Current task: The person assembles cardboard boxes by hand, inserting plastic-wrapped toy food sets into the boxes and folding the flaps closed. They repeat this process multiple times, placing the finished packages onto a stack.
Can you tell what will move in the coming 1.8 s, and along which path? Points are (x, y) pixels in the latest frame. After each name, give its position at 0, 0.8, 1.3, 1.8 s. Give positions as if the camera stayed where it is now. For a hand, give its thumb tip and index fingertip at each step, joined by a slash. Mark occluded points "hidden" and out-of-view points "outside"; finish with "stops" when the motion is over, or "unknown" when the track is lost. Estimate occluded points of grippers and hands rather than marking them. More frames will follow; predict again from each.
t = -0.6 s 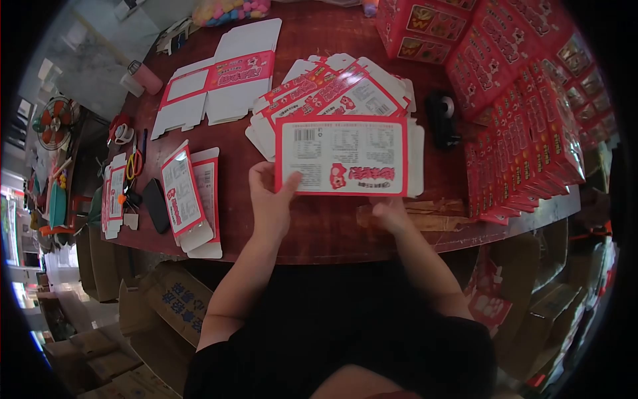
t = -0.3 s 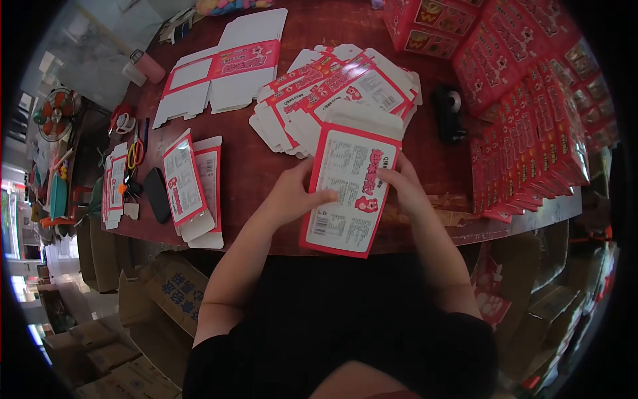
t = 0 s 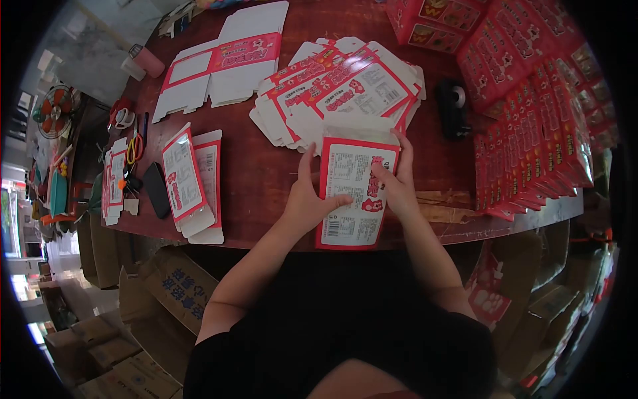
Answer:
red and white cardboard box: (357, 192) (351, 214) (352, 216) (322, 195)
left hand: (350, 196)/(319, 149) (340, 173)/(324, 160) (332, 181)/(331, 179) (279, 141)/(286, 146)
right hand: (372, 164)/(388, 133) (366, 172)/(373, 163) (377, 169)/(373, 171) (470, 124)/(468, 122)

